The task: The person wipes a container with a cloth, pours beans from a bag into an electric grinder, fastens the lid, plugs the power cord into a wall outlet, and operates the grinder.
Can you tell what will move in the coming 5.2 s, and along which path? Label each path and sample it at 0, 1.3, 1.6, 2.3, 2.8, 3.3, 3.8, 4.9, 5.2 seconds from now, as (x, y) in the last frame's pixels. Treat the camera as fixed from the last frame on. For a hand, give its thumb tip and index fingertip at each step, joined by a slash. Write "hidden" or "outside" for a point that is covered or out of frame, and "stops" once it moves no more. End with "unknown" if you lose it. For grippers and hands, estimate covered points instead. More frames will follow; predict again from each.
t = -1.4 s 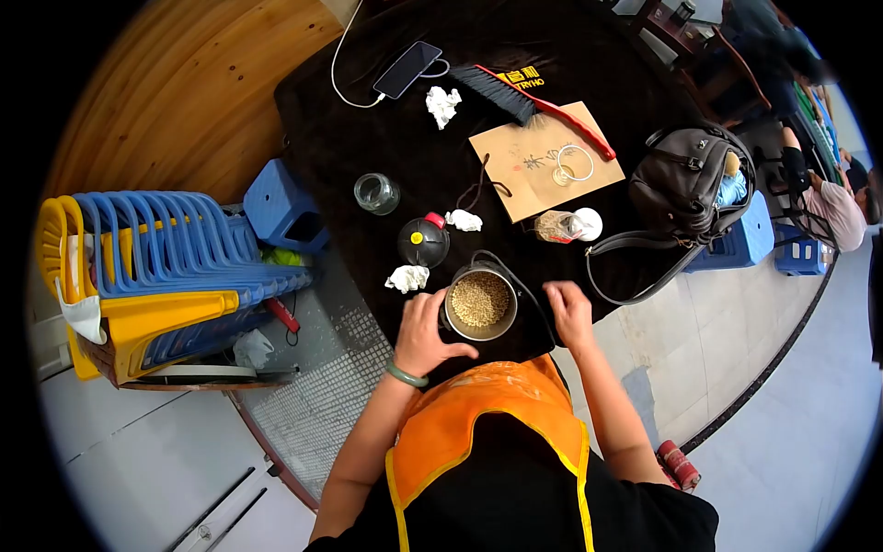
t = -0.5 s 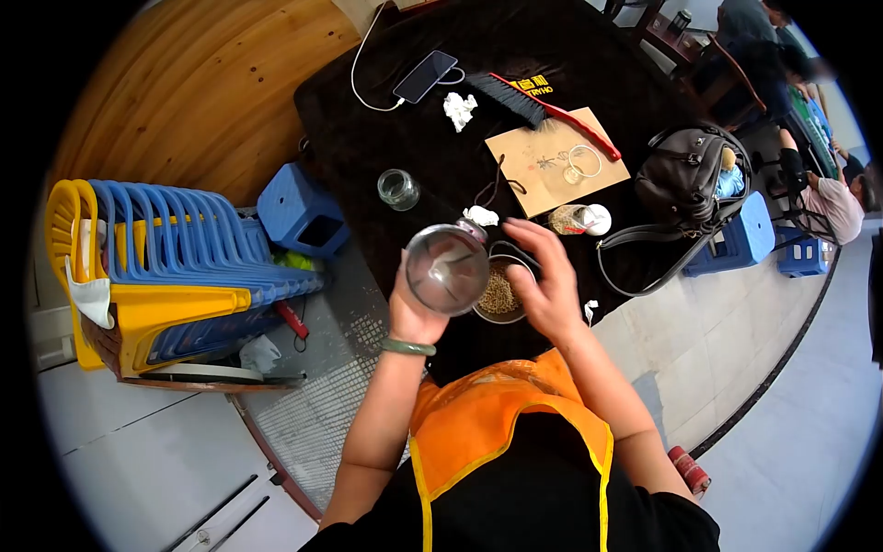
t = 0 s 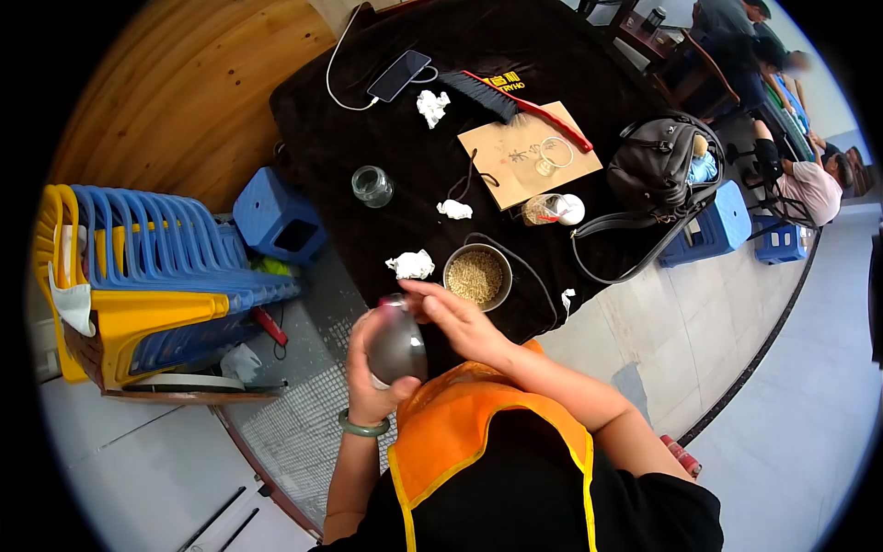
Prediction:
dark domed grinder lid with red tab: (396, 345) (479, 279) (454, 287) (450, 294) (443, 288) (445, 291) (442, 289) (440, 288) (463, 280)
steel electric grinder body: (477, 276) (477, 276) (459, 297) (458, 285) (453, 283) (446, 288) (445, 284) (445, 278) (447, 277)
left hand: (397, 375)/(366, 305) (487, 318)/(453, 250) (437, 315)/(420, 282) (438, 306)/(431, 286) (438, 306)/(430, 285) (425, 310)/(416, 289) (426, 298)/(426, 294) (443, 290)/(439, 296) (454, 313)/(435, 292)
right hand: (427, 302)/(403, 291) (482, 292)/(499, 246) (473, 286)/(453, 254) (475, 312)/(434, 289) (449, 302)/(433, 272) (449, 308)/(434, 276) (444, 305)/(432, 273) (448, 280)/(443, 256) (491, 270)/(494, 247)

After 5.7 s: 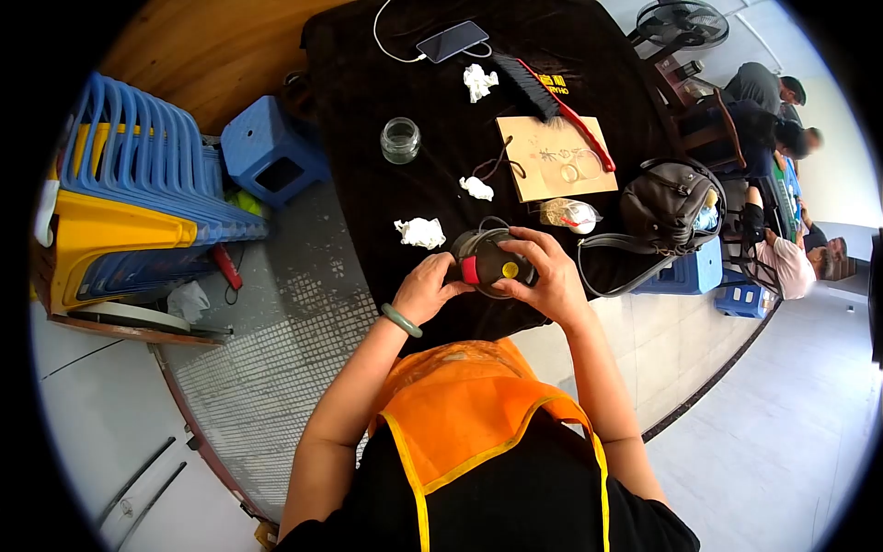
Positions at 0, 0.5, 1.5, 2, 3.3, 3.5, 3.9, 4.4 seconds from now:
steel electric grinder body: (473, 253) (472, 253) (464, 256) (469, 274) (459, 273) (457, 278) (460, 279) (475, 282)
left hand: (471, 286)/(455, 267) (470, 286)/(451, 268) (472, 284)/(451, 268) (473, 259)/(454, 269) (473, 289)/(458, 252) (481, 295)/(465, 255) (480, 289)/(464, 256) (472, 274)/(462, 256)
right hand: (502, 286)/(508, 242) (505, 275)/(511, 240) (484, 289)/(494, 237) (483, 287)/(495, 237) (488, 289)/(489, 238) (486, 292)/(490, 237) (484, 296)/(487, 238) (486, 294)/(493, 227)

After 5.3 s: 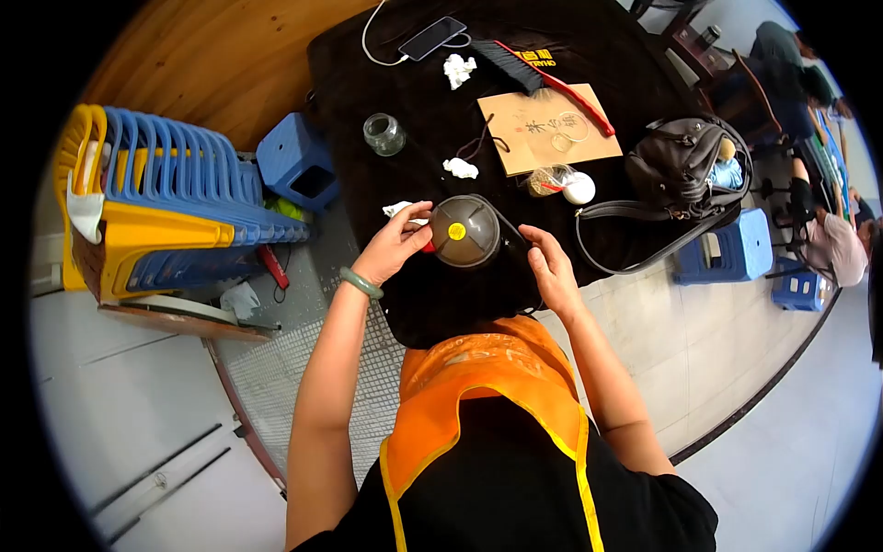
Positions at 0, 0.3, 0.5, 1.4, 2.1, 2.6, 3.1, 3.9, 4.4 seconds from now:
dark domed grinder lid with red tab: (462, 230) (477, 231) (479, 231) (480, 234) (461, 233) (462, 232) (477, 212) (351, 79) (322, 19)
steel electric grinder body: (465, 251) (497, 244) (502, 243) (503, 244) (498, 237) (455, 241) (440, 247) (312, 133) (296, 59)
black power cord with plug: (517, 233) (517, 233) (517, 233) (517, 233) (546, 267) (556, 314) (571, 381) (254, 7) outside
left hand: (433, 234)/(430, 204) (476, 272)/(480, 189) (471, 263)/(483, 199) (471, 265)/(487, 200) (454, 275)/(449, 197) (445, 266)/(449, 195) (445, 239)/(441, 232) (316, 122)/(333, 119) (293, 32)/(303, 53)
right hand: (527, 250)/(524, 231) (506, 270)/(523, 239) (485, 275)/(506, 218) (503, 273)/(521, 226) (532, 304)/(537, 308) (563, 385)/(569, 394) (567, 458)/(551, 452) (334, 74)/(380, 48) (325, 5)/outside

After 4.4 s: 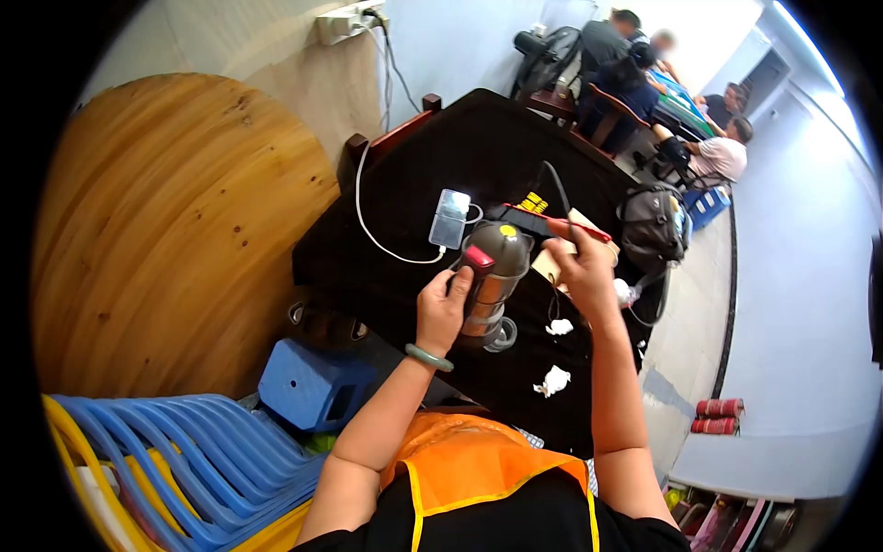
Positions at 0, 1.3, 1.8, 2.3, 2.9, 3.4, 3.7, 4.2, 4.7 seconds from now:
dark domed grinder lid with red tab: (498, 250) (409, 176) (409, 177) (409, 180) (410, 180) (411, 187) stops
steel electric grinder body: (484, 302) (415, 224) (410, 224) (409, 230) (408, 231) (404, 230) stops
black power cord with plug: (557, 186) (502, 6) (530, 15) (532, 30) (465, 28) (402, 28) (419, 29) (407, 26) (374, 33)
left hand: (468, 270)/(465, 291) (386, 190)/(384, 202) (385, 192)/(385, 203) (385, 196)/(388, 203) (386, 198)/(389, 203) (385, 205)/(390, 210) stops
right hand: (545, 244)/(551, 228) (550, 12)/outside outside outside (457, 27)/(465, 30) (404, 24)/(394, 33) (401, 26)/(403, 29) (390, 20)/(398, 23) (376, 31)/(370, 39)

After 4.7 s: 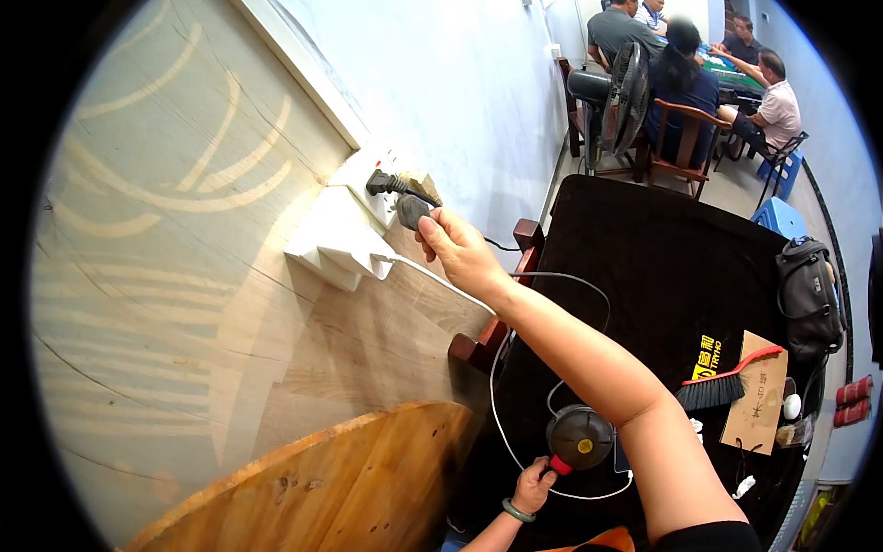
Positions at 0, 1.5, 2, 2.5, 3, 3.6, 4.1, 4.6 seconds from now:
black power cord with plug: (414, 211) (409, 209) (462, 239) (592, 373) (607, 395) (616, 387) (595, 369) (570, 353)
left hand: (555, 472)/(555, 465) (559, 472)/(558, 465) (553, 472)/(546, 466) (598, 408)/(591, 341) (610, 410)/(620, 362) (616, 403)/(623, 373) (607, 389)/(602, 344) (568, 368)/(567, 331)
right hand: (420, 220)/(416, 235) (406, 220)/(410, 245) (478, 239)/(476, 277) (604, 363)/(627, 401) (614, 410)/(619, 396) (625, 391)/(627, 388) (633, 345)/(585, 363) (578, 353)/(552, 345)

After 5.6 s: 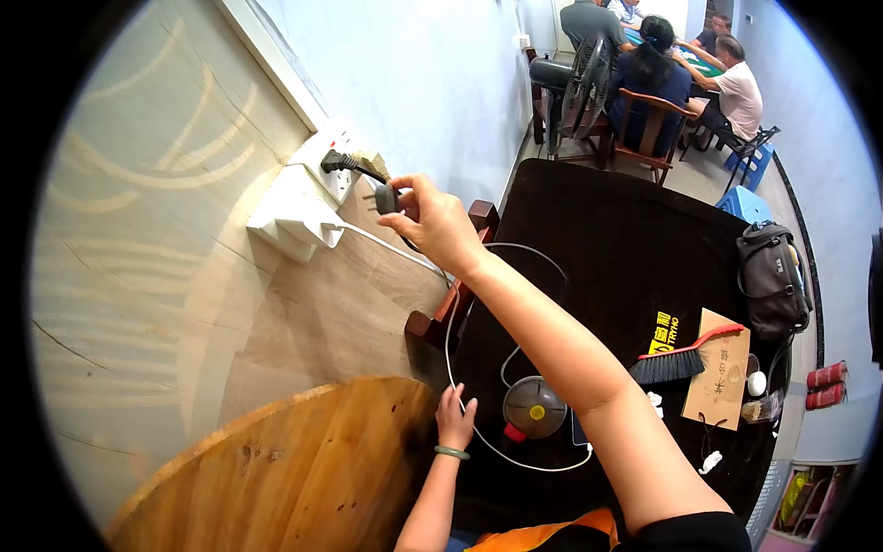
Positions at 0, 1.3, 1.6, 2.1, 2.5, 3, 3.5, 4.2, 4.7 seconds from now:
dark domed grinder lid with red tab: (534, 408) (534, 408) (534, 408) (534, 408) (534, 408) (534, 408) (534, 408) (559, 413) (588, 442)
steel electric grinder body: (531, 421) (531, 421) (531, 421) (531, 421) (531, 421) (531, 421) (531, 421) (541, 417) (557, 425)
black power cord with plug: (386, 200) (351, 183) (350, 181) (348, 178) (349, 179) (517, 326) stops
left hand: (476, 401)/(461, 384) (481, 406)/(468, 383) (481, 406)/(468, 382) (481, 407)/(468, 383) (481, 408)/(469, 383) (480, 405)/(468, 381) (471, 419)/(471, 406) (585, 460)/(572, 452) (591, 419)/(600, 404)
right hand: (382, 218)/(395, 186) (374, 209)/(353, 187) (374, 209)/(351, 183) (375, 212)/(350, 181) (379, 217)/(353, 183) (382, 227)/(359, 206) (614, 400)/(603, 394) (594, 451)/(585, 446) (580, 460)/(570, 454)

